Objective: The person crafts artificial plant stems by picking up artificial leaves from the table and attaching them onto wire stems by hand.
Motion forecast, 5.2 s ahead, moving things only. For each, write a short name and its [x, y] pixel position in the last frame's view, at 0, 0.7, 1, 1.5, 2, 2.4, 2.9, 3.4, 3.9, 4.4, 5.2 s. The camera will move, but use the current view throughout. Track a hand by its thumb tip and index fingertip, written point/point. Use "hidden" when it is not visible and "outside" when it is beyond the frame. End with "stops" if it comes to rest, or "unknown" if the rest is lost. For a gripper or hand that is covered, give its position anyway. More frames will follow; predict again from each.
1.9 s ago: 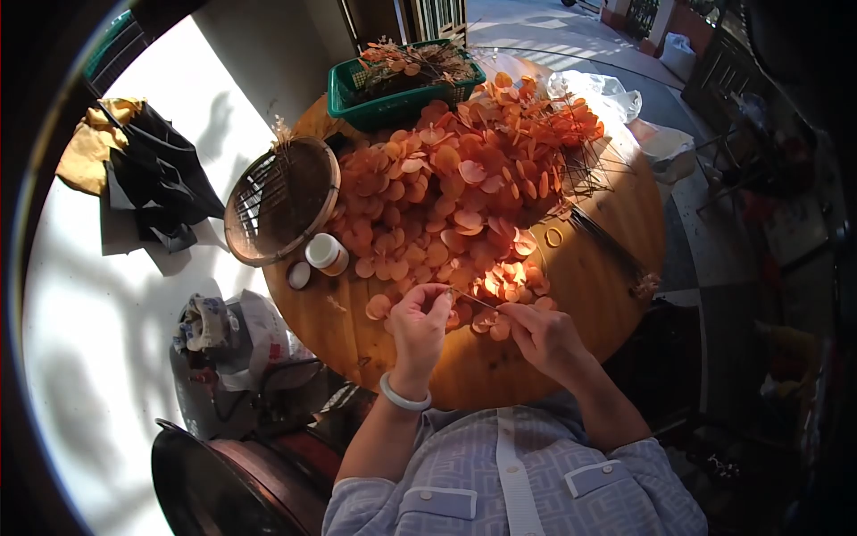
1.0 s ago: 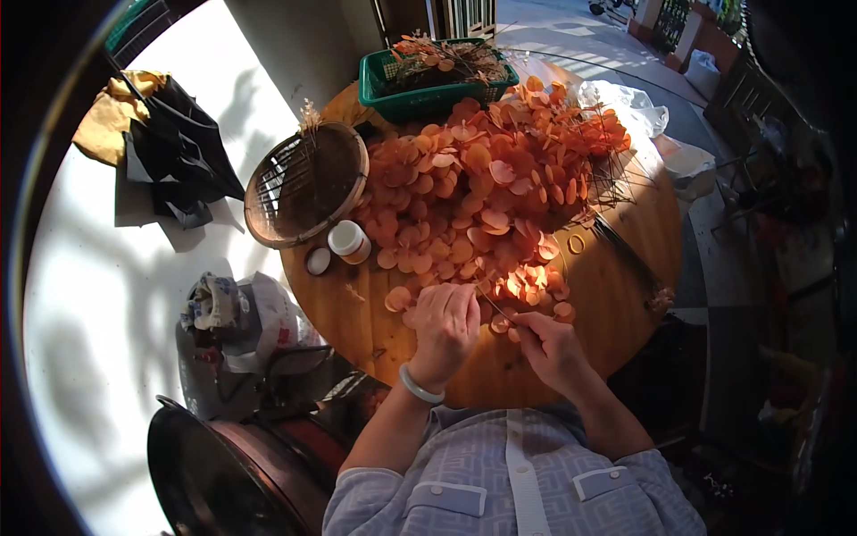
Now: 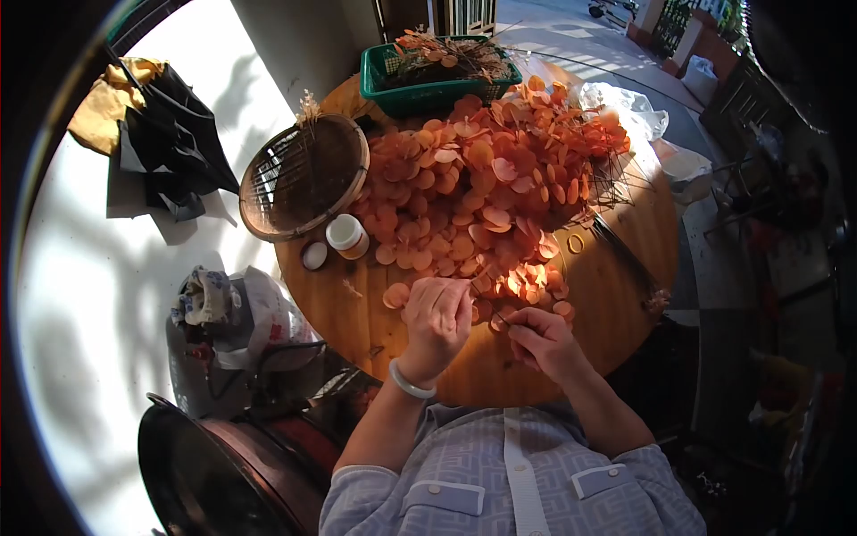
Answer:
wire stem with orange leaves: [498, 316] [507, 324] [515, 335] [526, 299] [504, 329] [500, 338] [526, 334] [523, 339] [505, 348] [496, 339] [511, 359]
small orange leaf pair: hidden hidden hidden [504, 352] [550, 384] [569, 369] [592, 349] [589, 363] hidden hidden [516, 393]
orange leaf pair: hidden hidden hidden hidden [414, 293] [454, 317] [467, 312] [475, 310] [468, 314] [473, 314] [514, 349]
left hand: [465, 292]/[467, 284] [490, 304]/[493, 296] [496, 314]/[496, 306] [497, 363]/[504, 333] [402, 291]/[402, 289] [448, 307]/[444, 291] [455, 310]/[462, 309] [466, 320]/[468, 314] [459, 322]/[463, 308] [465, 322]/[466, 310] [500, 357]/[505, 351]
right hand: [511, 332]/[502, 326] [506, 298]/[498, 291] [516, 302]/[508, 292] [570, 212]/[561, 218] [486, 292]/[471, 290] [472, 310]/[461, 299] [494, 322]/[495, 316] [490, 322]/[489, 316] [480, 317]/[478, 311] [478, 309]/[474, 298] [504, 292]/[501, 304]

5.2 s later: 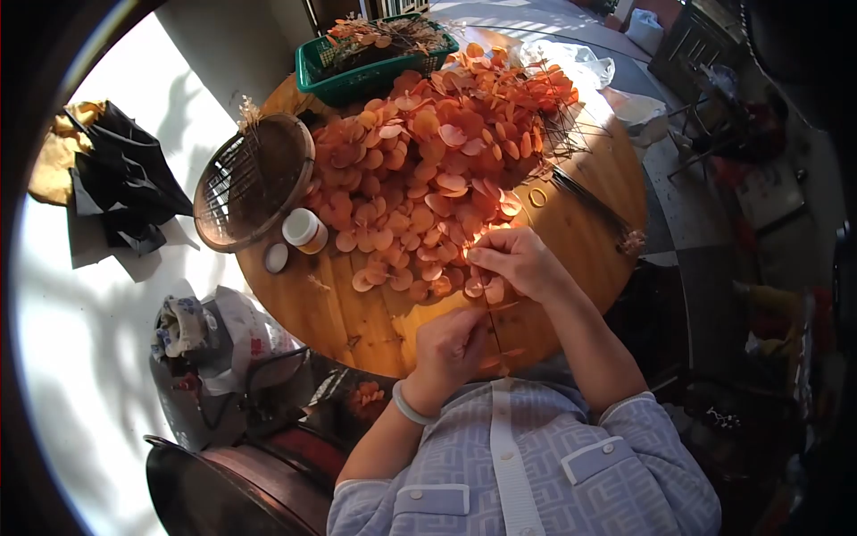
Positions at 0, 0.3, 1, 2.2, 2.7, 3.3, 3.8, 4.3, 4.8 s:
wire stem with orange leaves: [491, 322] [497, 308] [554, 226] [518, 270] [534, 272] [533, 289] [533, 288] [510, 319] [539, 248]
orange leaf pair: hidden hidden hidden [495, 243] [486, 253] [489, 258] [494, 259] [492, 276] [521, 290]
left hand: [480, 322]/[483, 315] [490, 320]/[496, 309] [480, 226]/[477, 207] [481, 268]/[474, 248] [460, 258]/[466, 255] [468, 267]/[471, 263] [474, 277]/[478, 263] [491, 285]/[495, 274] [507, 302]/[505, 281]
right hand: [470, 253]/[470, 267] [485, 235]/[481, 247] [552, 178]/[541, 172] [498, 245]/[482, 240] [525, 269]/[519, 255] [505, 281]/[500, 268] [501, 283]/[497, 276] [495, 257]/[496, 255] [555, 179]/[547, 183]

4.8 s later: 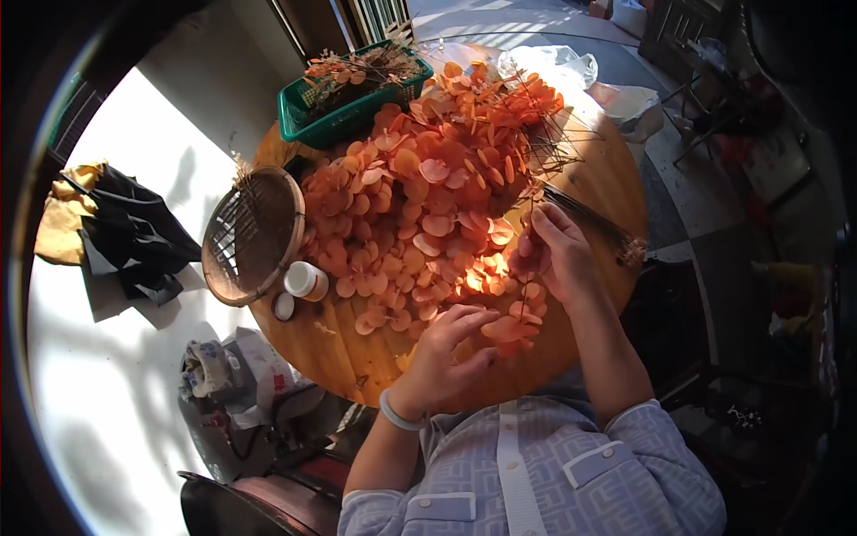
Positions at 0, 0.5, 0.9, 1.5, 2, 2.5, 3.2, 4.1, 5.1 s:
wire stem with orange leaves: [524, 284] [544, 285] [523, 282] [523, 318] [524, 322] [519, 320] [495, 331] [494, 335] [499, 356]
large orange leaf pair: hidden [452, 242] [455, 291] [469, 295] [472, 294] [460, 300] [446, 285] [455, 295] [478, 330]
left hand: [494, 342]/[490, 323] [429, 251]/[426, 247] [449, 297]/[444, 289] [449, 302]/[454, 300] [453, 311]/[453, 303] [448, 315]/[450, 305] [439, 314]/[436, 298] [442, 306]/[444, 300] [473, 338]/[476, 333]
right hand: [535, 210]/[527, 216] [518, 258]/[505, 248] [490, 284]/[478, 276] [480, 317]/[479, 310] [483, 317]/[479, 309] [474, 311]/[471, 307] [456, 309]/[455, 307] [458, 300]/[457, 307] [467, 305]/[476, 313]

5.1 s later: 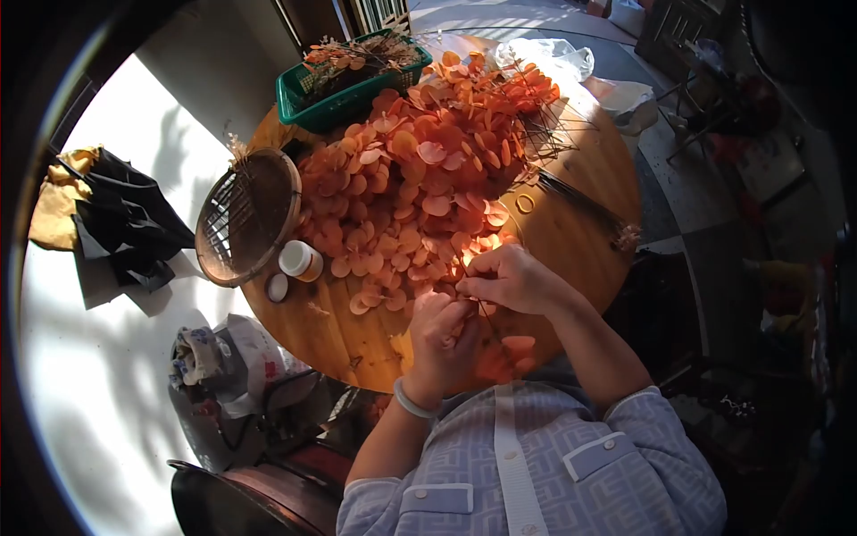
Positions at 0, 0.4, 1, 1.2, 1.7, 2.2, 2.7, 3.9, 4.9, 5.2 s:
wire stem with orange leaves: [495, 335] [494, 328] [469, 279] [451, 244] [497, 125] [512, 165] stops
wire stem with orange leaves: hidden hidden hidden hidden hidden hidden [575, 192] [503, 260] [499, 287] [493, 296]
large orange leaf pair: [475, 306] [505, 316] [479, 250] [472, 221] hidden hidden hidden hidden hidden hidden
left hand: [470, 314]/[474, 308] [486, 324]/[486, 318] [460, 261]/[466, 255] [440, 244]/[471, 235] [452, 227]/[468, 215] [384, 261]/[395, 252] [520, 291]/[513, 281] [466, 278]/[473, 273] [473, 296]/[473, 292] [476, 292]/[475, 290]
right hand: [465, 280]/[473, 290] [473, 262]/[477, 279] [508, 226]/[503, 193] [487, 238]/[478, 219] [533, 130]/[526, 119] [569, 167]/[571, 169] [578, 193]/[580, 191] [498, 261]/[485, 254] [494, 287]/[486, 278] [484, 287]/[482, 282]

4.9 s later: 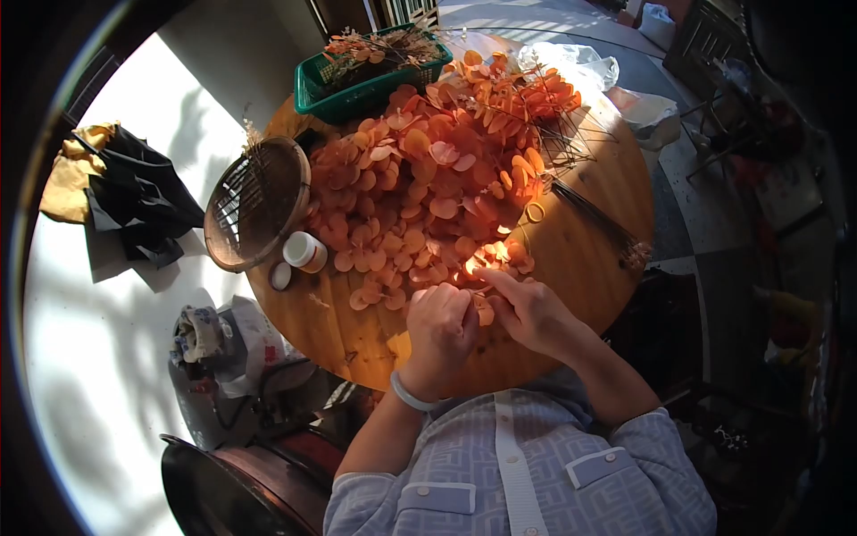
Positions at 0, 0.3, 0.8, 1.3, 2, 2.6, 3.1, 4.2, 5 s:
wire stem with orange leaves: [498, 297] [491, 306] [485, 323] [469, 297] [443, 297] [473, 310] [480, 316] [489, 341] [495, 312]
small orange leaf pair: [479, 306] [478, 301] [473, 326] [469, 351] [502, 345] [539, 327] [557, 332] [513, 380] hidden
orange leaf pair: hidden hidden hidden hidden [415, 297] [417, 292] [423, 306] hidden [508, 322]
left hand: [471, 303]/[471, 300] [474, 300]/[473, 298] [483, 326]/[479, 321] [393, 319]/[392, 302] [411, 305]/[420, 300] [408, 296]/[415, 295] [409, 310]/[411, 304] [470, 332]/[465, 330] [502, 348]/[505, 327]
right hand: [493, 297]/[486, 287] [483, 296]/[482, 290] [482, 297]/[477, 294] [461, 245]/[454, 252] [427, 290]/[419, 284] [452, 311]/[439, 296] [457, 318]/[445, 300] [457, 299]/[457, 299] [483, 254]/[480, 266]

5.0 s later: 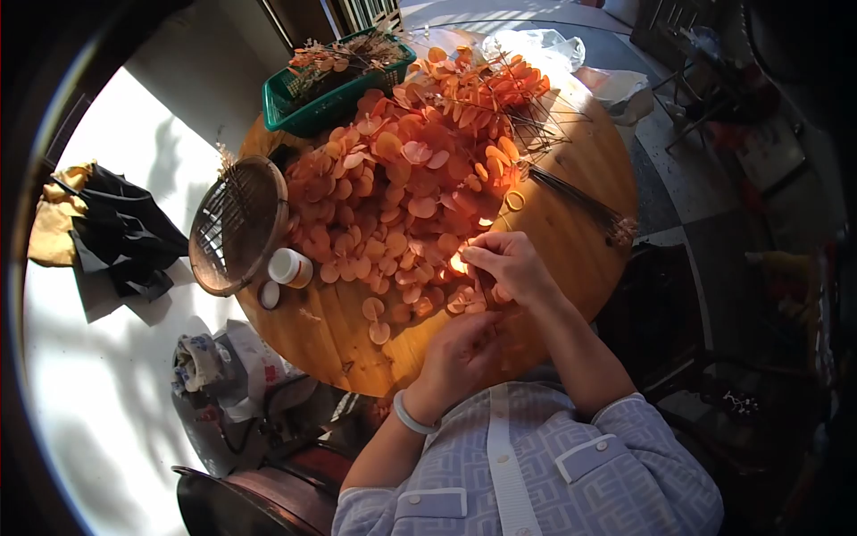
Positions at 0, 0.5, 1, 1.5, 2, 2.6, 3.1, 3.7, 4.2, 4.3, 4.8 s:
wire stem with orange leaves: [485, 306] [525, 250] [509, 273] [488, 316] [502, 315] [500, 322] [492, 318] [505, 331] [525, 271] [534, 270] [510, 269]
orange leaf pair: hidden hidden [427, 232] [447, 291] [437, 300] [445, 291] [455, 307] [525, 347] hidden hidden hidden
large orange leaf pair: hidden hidden hidden hidden hidden hidden hidden hidden hidden [400, 194] [444, 253]
left hand: [496, 341]/[496, 319] [453, 249]/[451, 223] [412, 266]/[419, 248] [433, 305]/[438, 298] [426, 301]/[435, 299] [427, 308]/[432, 300] [453, 312]/[453, 307] [500, 354]/[505, 347] [398, 208]/[393, 198] [391, 196]/[390, 192] [432, 251]/[440, 252]
right hand: [465, 249]/[464, 261] [518, 214]/[510, 217] [490, 260]/[479, 264] [452, 297]/[437, 287] [478, 316]/[467, 304] [476, 319]/[465, 304] [463, 277]/[453, 273] [479, 240]/[476, 249] [514, 248]/[505, 242] [510, 253]/[503, 252] [468, 265]/[466, 257]

